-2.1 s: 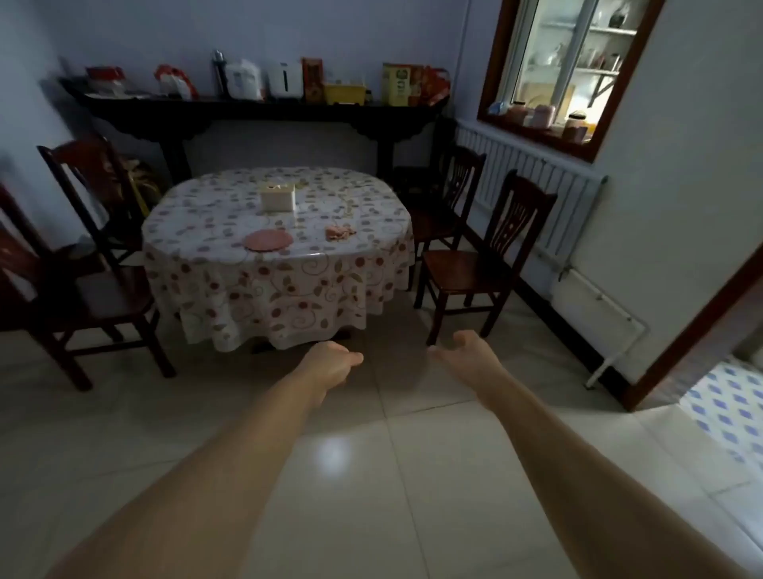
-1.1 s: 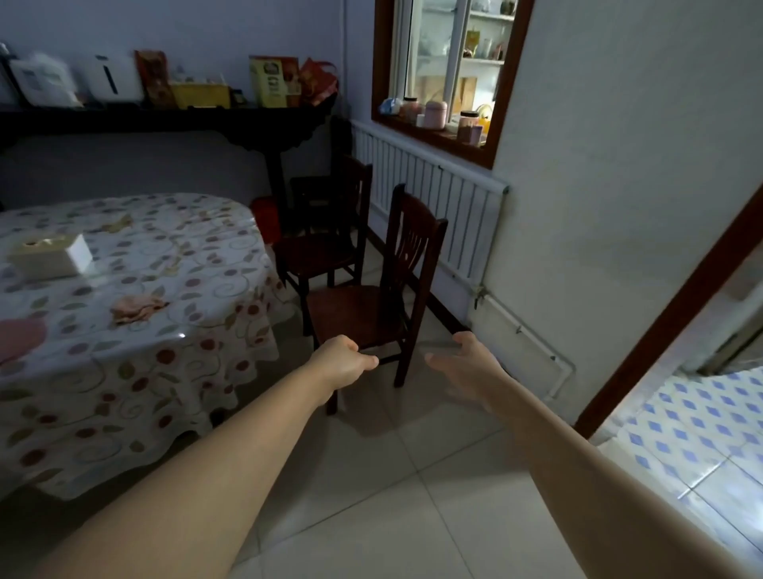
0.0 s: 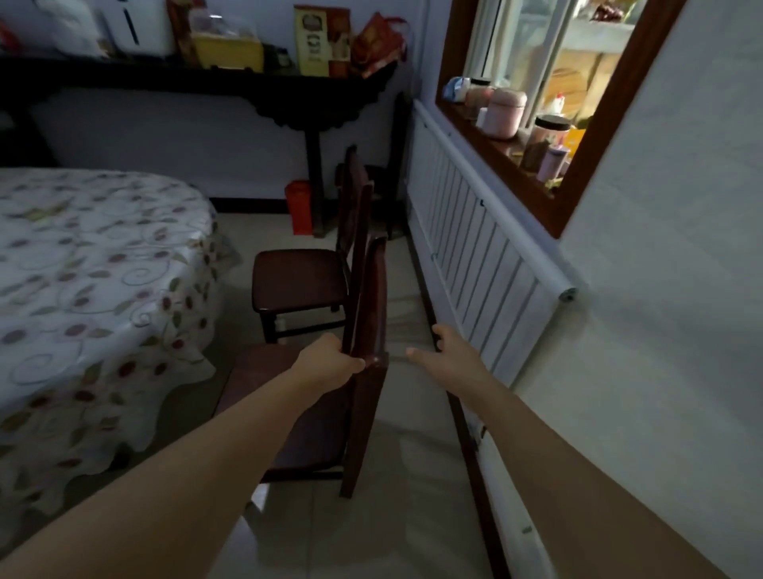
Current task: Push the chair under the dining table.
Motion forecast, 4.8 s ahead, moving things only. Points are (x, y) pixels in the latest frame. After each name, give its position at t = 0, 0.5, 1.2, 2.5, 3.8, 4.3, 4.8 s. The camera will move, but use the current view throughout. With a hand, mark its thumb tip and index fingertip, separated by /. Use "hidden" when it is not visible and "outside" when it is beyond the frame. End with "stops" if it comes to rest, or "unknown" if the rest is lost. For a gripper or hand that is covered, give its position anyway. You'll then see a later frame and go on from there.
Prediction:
dark wooden chair: (336, 392) (326, 383) (319, 383) (166, 350) (167, 341) (165, 337) (154, 331)
left hand: (364, 358)/(343, 346) (394, 329)/(374, 323) (358, 327)/(339, 316) (104, 276)/(79, 269) (127, 303)/(108, 289) (114, 289)/(91, 276) (165, 249)/(118, 222)
right hand: (404, 345)/(435, 321) (394, 304)/(391, 273) (359, 300)/(343, 280) (138, 249)/(111, 231) (165, 260)/(144, 250) (159, 259)/(127, 250) (200, 243)/(160, 210)

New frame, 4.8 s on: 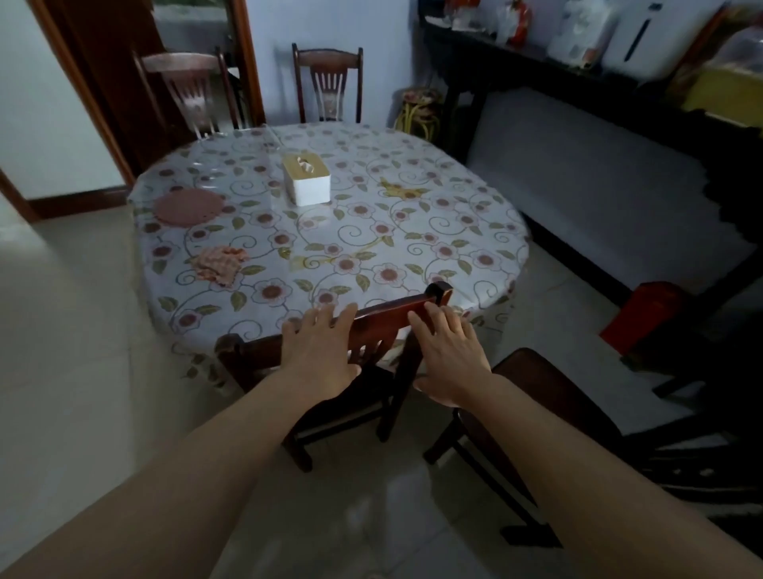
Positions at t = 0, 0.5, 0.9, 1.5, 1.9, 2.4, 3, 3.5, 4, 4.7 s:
dark wooden chair: (566, 442) (566, 442) (566, 442) (590, 444) (575, 404) (513, 357) (504, 300) (506, 301) (513, 292) (544, 283)
left hand: (361, 361)/(352, 294) (549, 410)/(544, 336) outside/(749, 384) outside (719, 353)/(714, 329) (558, 281)/(553, 263) (531, 236)/(526, 218) (517, 274)/(514, 258) (509, 275)/(507, 262) (537, 271)/(512, 237)
right hand: (411, 375)/(410, 304) (598, 432)/(618, 355) outside outside (727, 352)/(723, 299) (609, 284)/(600, 257) (567, 230)/(561, 210) (557, 264)/(555, 244) (553, 272)/(550, 253) (559, 264)/(545, 221)

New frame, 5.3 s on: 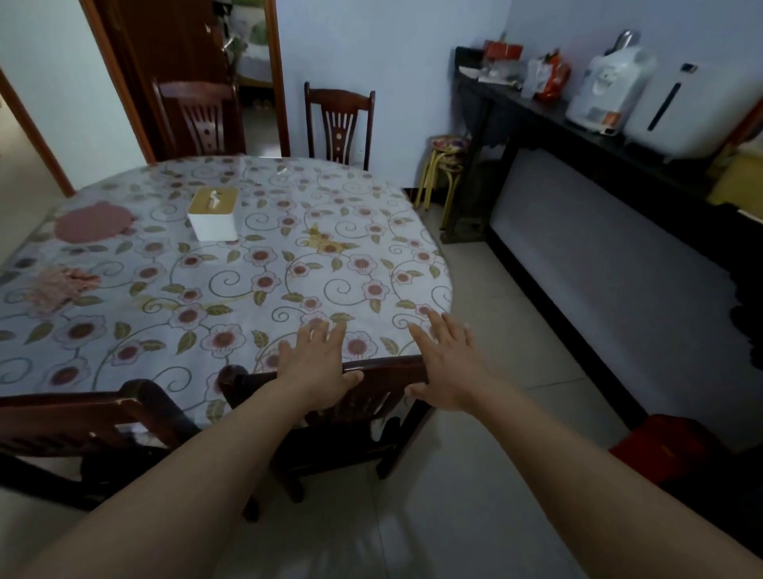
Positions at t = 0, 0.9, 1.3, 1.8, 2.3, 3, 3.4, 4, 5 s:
left hand: (363, 368)/(342, 313) (523, 240)/(505, 210) (499, 179)/(482, 157) (475, 133)/(459, 117) (436, 105)/(421, 92) (379, 84)/(364, 77) (358, 88)/(343, 84) (349, 94)/(335, 98) (346, 97)/(342, 94)
right hand: (403, 382)/(411, 314) (550, 249)/(550, 210) (520, 187)/(519, 157) (489, 137)/(486, 114) (446, 110)/(440, 91) (386, 84)/(378, 72) (359, 86)/(347, 75) (339, 98)/(328, 91) (320, 92)/(320, 91)

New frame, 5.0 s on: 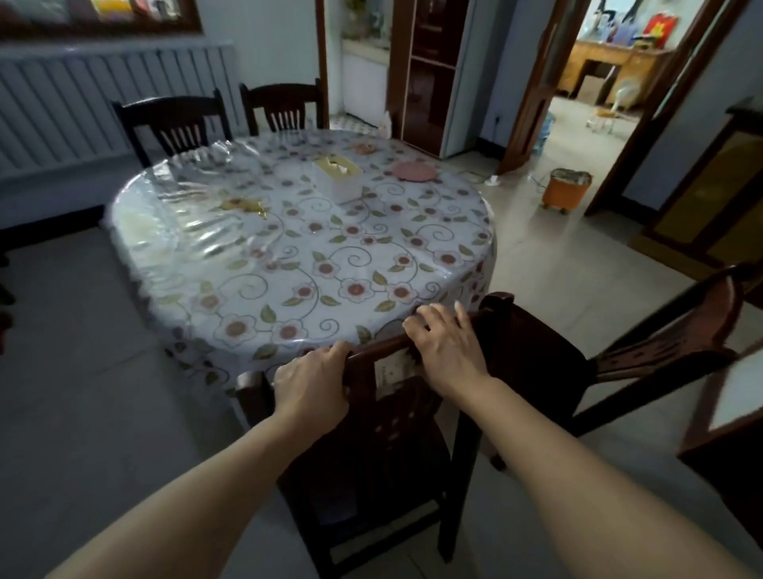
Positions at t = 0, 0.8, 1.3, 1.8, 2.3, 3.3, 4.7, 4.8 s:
dark wooden chair: (384, 430) (348, 349) (348, 371) (360, 364) (360, 355) (382, 343) stops
dark wooden chair: (584, 370) (584, 370) (584, 370) (584, 370) (584, 370) (584, 370) (584, 370) (612, 350)
left hand: (348, 381)/(349, 350) (321, 290)/(313, 270) (316, 344)/(316, 321) (328, 340)/(330, 320) (334, 323)/(334, 305) (369, 317)/(349, 277) (738, 343)/(711, 317) (724, 346)/(705, 321)
right hand: (424, 343)/(406, 316) (367, 269)/(356, 253) (381, 318)/(367, 300) (391, 300)/(380, 296) (395, 292)/(386, 289) (410, 300)/(396, 258) (742, 337)/(731, 292) (745, 339)/(733, 292)

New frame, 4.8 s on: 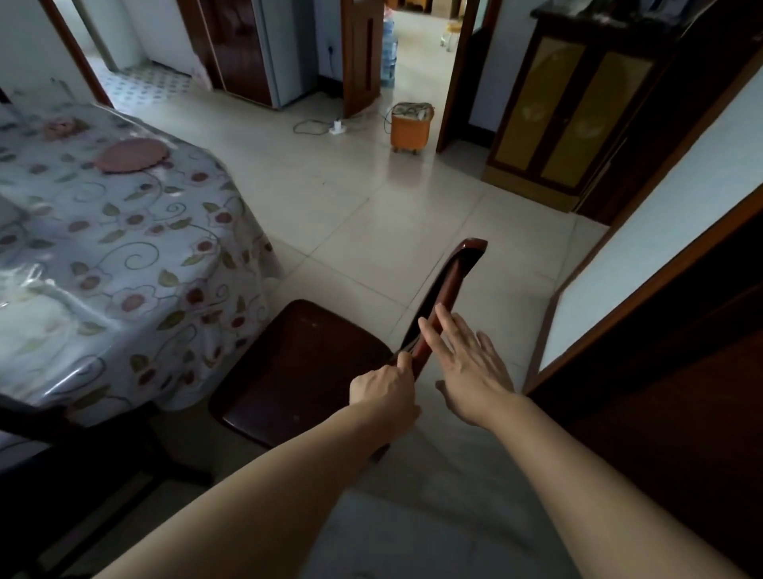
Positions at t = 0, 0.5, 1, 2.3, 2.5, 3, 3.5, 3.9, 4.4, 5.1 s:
dark wooden chair: (364, 376) (336, 348) (269, 290) (212, 293) (219, 310) (232, 321) (222, 314) (223, 318) (231, 317) (231, 317)
left hand: (416, 395)/(404, 356) (344, 347)/(341, 314) (209, 230)/(204, 207) (140, 244)/(120, 229) (155, 290)/(136, 264) (166, 322)/(160, 290) (149, 312)/(138, 280) (150, 303)/(138, 277) (176, 275)/(132, 242) (168, 229)/(120, 200)
right hand: (448, 372)/(426, 310) (378, 324)/(353, 261) (248, 227)/(215, 165) (189, 215)/(169, 199) (220, 242)/(191, 227) (235, 256)/(211, 252) (212, 244)/(190, 236) (218, 241)/(190, 235) (210, 249)/(162, 213) (205, 226)/(165, 180)

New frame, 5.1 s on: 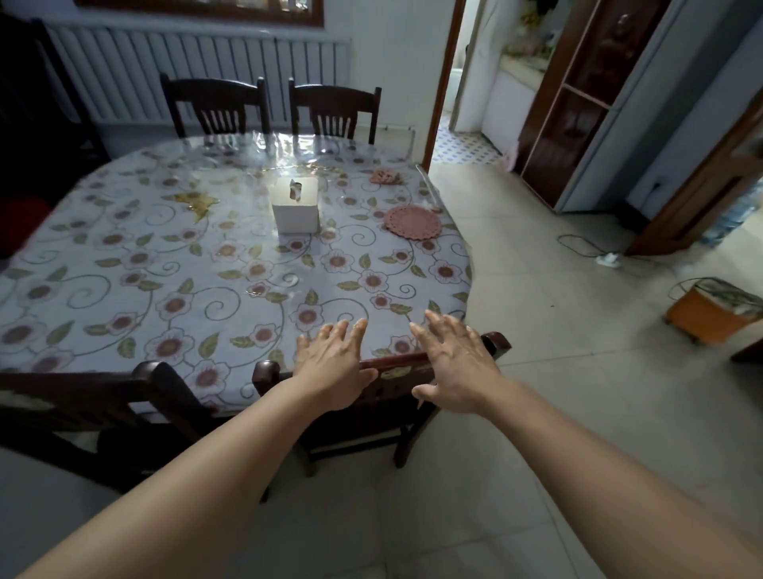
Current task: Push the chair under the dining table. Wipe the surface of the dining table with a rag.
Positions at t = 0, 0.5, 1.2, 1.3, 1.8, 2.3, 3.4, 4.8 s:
pink patterned rag: (385, 178) (385, 178) (385, 178) (385, 178) (385, 178) (385, 178) (387, 137) (337, 184)
left hand: (377, 364)/(363, 309) (499, 286)/(478, 242) (500, 187)/(478, 160) (490, 175)/(471, 151) (453, 144)/(429, 128) (411, 148)/(388, 139) (391, 117)/(395, 120) (332, 177)/(317, 177)
right hand: (409, 383)/(410, 314) (515, 304)/(514, 248) (524, 203)/(515, 166) (516, 189)/(507, 154) (473, 147)/(458, 127) (424, 154)/(407, 145) (384, 112)/(381, 114) (339, 173)/(321, 172)

